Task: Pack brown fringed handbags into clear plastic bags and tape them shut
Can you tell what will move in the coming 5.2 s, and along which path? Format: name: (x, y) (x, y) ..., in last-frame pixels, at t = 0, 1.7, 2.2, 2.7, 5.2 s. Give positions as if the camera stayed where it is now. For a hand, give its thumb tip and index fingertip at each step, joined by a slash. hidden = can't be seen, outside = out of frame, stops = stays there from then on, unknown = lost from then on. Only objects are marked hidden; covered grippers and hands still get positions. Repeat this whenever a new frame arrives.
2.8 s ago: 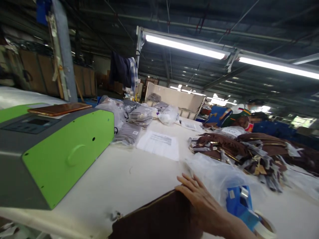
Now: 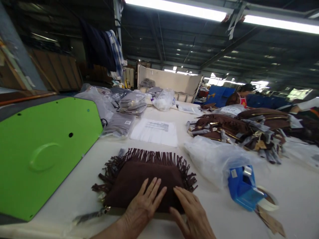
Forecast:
brown fringed handbag: (147, 183) (152, 188) (142, 185) (149, 183) (145, 190)
left hand: (158, 200)/(167, 188) (146, 200)/(163, 191) (146, 203)/(162, 192) (122, 193)/(129, 180) (59, 219)/(61, 215)

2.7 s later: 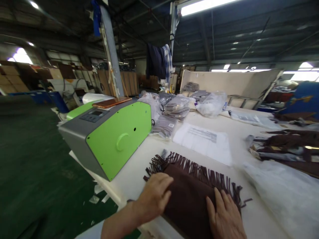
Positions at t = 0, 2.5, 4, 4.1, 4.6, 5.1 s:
brown fringed handbag: (192, 198) (188, 205) (189, 204) (189, 203) (188, 204) (191, 201)
left hand: (168, 196)/(175, 185) (125, 192)/(125, 189) (137, 179)/(141, 176) (139, 179)/(142, 175) (147, 193)/(148, 200) (171, 181)/(172, 175)
right hand: (212, 207)/(209, 197) (209, 201)/(216, 191) (215, 210)/(208, 200) (214, 209)/(209, 199) (210, 206)/(213, 193) (218, 212)/(209, 200)

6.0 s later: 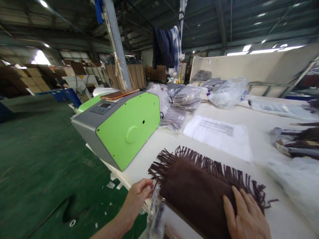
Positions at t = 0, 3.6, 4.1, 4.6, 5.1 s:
brown fringed handbag: (200, 196) (194, 191) (196, 190) (197, 191) (208, 198)
left hand: (151, 183)/(155, 181) (164, 189)/(164, 193) (163, 168)/(175, 171) (154, 150)/(172, 153) (216, 207)/(201, 173)

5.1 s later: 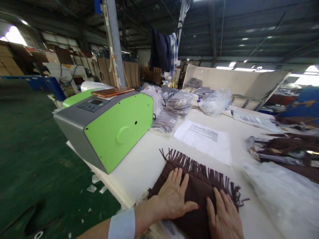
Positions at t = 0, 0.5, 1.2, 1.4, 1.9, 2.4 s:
brown fringed handbag: (193, 199) (200, 210) (197, 196) (198, 189) (199, 181) (194, 185)
left hand: (200, 207)/(189, 176) (190, 179)/(191, 168) (179, 153)/(174, 161) (186, 156)/(184, 163) (194, 161)/(193, 167) (200, 179)/(209, 177)
right hand: (211, 205)/(207, 196) (230, 202)/(224, 188) (238, 191)/(232, 194) (232, 184)/(225, 184) (216, 170)/(207, 169) (216, 196)/(208, 173)

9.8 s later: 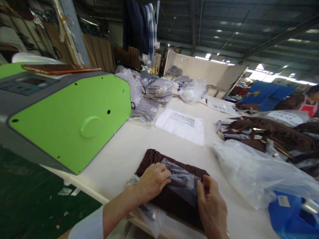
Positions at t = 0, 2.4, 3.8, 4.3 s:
brown cardboard hang tag: hidden (160, 209) (156, 170) (154, 171)
left hand: (169, 181)/(167, 181) (148, 198)/(149, 206) (154, 181)/(154, 182) (165, 139)/(167, 137)
right hand: (199, 180)/(201, 177) (165, 213)/(165, 204) (187, 159)/(187, 158) (206, 148)/(202, 147)

